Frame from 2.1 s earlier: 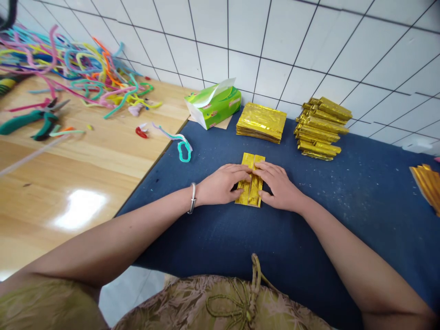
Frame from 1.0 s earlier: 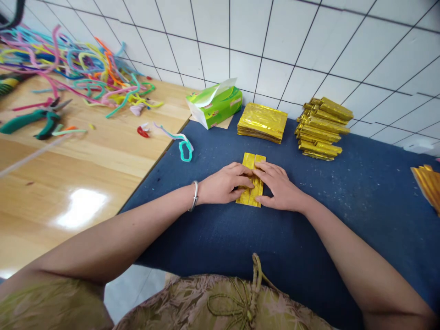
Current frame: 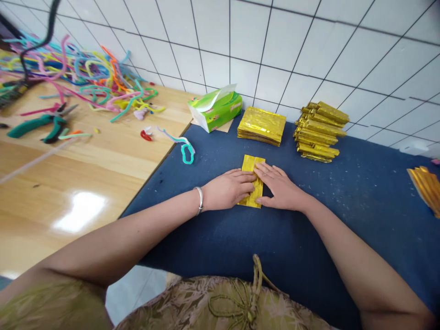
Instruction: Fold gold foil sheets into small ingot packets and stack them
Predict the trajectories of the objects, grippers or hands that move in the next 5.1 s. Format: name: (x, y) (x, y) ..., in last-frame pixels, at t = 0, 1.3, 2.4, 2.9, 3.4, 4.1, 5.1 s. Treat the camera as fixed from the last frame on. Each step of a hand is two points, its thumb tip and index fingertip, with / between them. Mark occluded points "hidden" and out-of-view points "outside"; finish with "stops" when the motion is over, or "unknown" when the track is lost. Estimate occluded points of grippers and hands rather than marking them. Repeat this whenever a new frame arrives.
folded gold foil sheet: (252, 181) (259, 171) stops
left hand: (248, 195)/(255, 192) (256, 182)/(261, 180) (271, 215)/(275, 185) unknown
right hand: (256, 201)/(253, 170) (262, 160)/(255, 152) (264, 163)/(256, 152) (271, 160)/(267, 148) (270, 161)/(266, 150) (268, 164)/(266, 148) (269, 161)/(255, 156)

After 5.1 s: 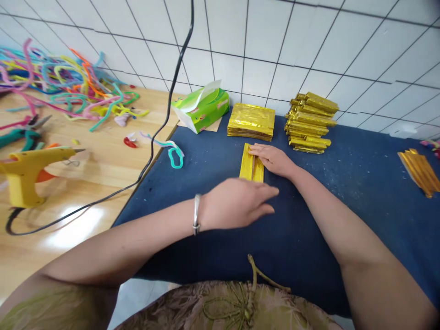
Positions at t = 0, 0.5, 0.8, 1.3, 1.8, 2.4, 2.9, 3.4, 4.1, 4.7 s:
left hand: (270, 209)/(276, 194) (251, 175)/(261, 171) (251, 175)/(261, 171) (252, 175)/(261, 171) (251, 175)/(257, 158) (249, 206)/(242, 194) (247, 174)/(259, 170) (247, 173)/(259, 169) (246, 174)/(259, 169) (259, 208)/(271, 204)
right hand: (260, 157)/(246, 154) (261, 164)/(256, 144) (261, 175)/(259, 145) (269, 154)/(268, 138) (259, 159)/(251, 153) (259, 159)/(251, 153) (259, 159)/(251, 153) (261, 169)/(253, 152) (261, 157)/(251, 153) (260, 158)/(251, 153)

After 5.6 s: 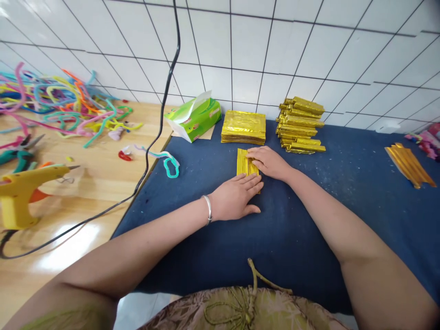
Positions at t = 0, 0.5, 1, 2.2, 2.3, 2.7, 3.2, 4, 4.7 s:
left hand: (262, 210)/(266, 186) (256, 190)/(262, 183) (249, 186)/(257, 174) (248, 187)/(257, 176) (248, 187)/(257, 176) (246, 188)/(252, 175) (244, 183)/(254, 172) (242, 183)/(248, 174) (241, 188)/(247, 164)
right hand: (255, 162)/(245, 157) (254, 162)/(245, 158) (255, 161)/(245, 157) (257, 165)/(246, 157) (258, 169)/(247, 160) (260, 174)/(249, 163) (263, 184)/(249, 169) (260, 187)/(253, 185) (260, 188)/(253, 186)

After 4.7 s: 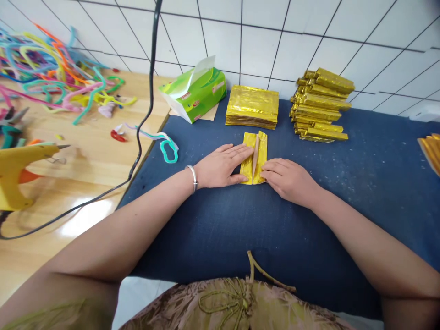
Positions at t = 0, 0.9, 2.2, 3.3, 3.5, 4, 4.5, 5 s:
left hand: (247, 179)/(255, 152) (250, 171)/(253, 148) (245, 179)/(252, 138) (244, 187)/(251, 157) (244, 187)/(251, 158) (243, 184)/(250, 178) (246, 176)/(249, 174) (248, 171)/(245, 172)
right hand: (269, 180)/(261, 177) (261, 171)/(257, 171) (262, 179)/(257, 139) (271, 183)/(259, 172) (271, 182)/(261, 178) (270, 179)/(262, 176) (268, 179)/(259, 177) (266, 172)/(268, 176)

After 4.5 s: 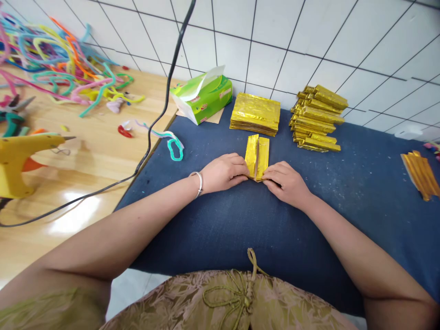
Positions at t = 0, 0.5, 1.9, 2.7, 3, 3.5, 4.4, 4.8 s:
folded gold foil sheet: (256, 158) (258, 157) (259, 157) (257, 156) (258, 156) (260, 155) (260, 159) (252, 167)
left hand: (247, 178)/(250, 177) (249, 173)/(246, 174) (249, 176)/(255, 177) (250, 182)/(259, 178) (249, 183)/(260, 178) (250, 178)/(254, 175) (237, 159)/(242, 153) (232, 154)/(244, 151)
right hand: (267, 182)/(260, 180) (266, 175)/(268, 179) (271, 174)/(267, 172) (270, 174)/(269, 169) (269, 170)/(269, 168) (276, 163)/(275, 159) (285, 162)/(280, 158) (270, 177)/(266, 162)

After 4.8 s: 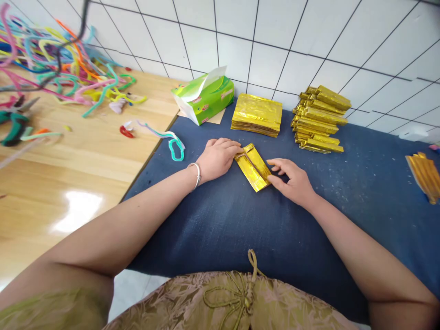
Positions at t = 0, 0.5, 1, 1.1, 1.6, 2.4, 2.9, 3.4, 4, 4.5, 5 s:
folded gold foil sheet: (254, 168) (252, 166) (252, 168) (253, 166) (254, 162) (254, 160) (253, 161) (253, 160) (254, 159) (254, 159) (245, 161)
left hand: (233, 155)/(245, 152) (236, 158)/(247, 151) (237, 158)/(248, 150) (240, 163)/(250, 152) (248, 178)/(252, 175) (250, 175)/(244, 178) (248, 177)/(242, 179) (252, 183)/(254, 181) (252, 187)/(255, 184) (250, 186)/(251, 184) (254, 192)/(257, 189)
right hand: (271, 178)/(267, 163) (267, 194)/(251, 175) (269, 183)/(259, 181) (269, 183)/(259, 181) (269, 182)/(260, 179) (263, 173)/(268, 180) (261, 172)/(271, 177) (264, 172)/(270, 174) (263, 181)/(257, 173) stops

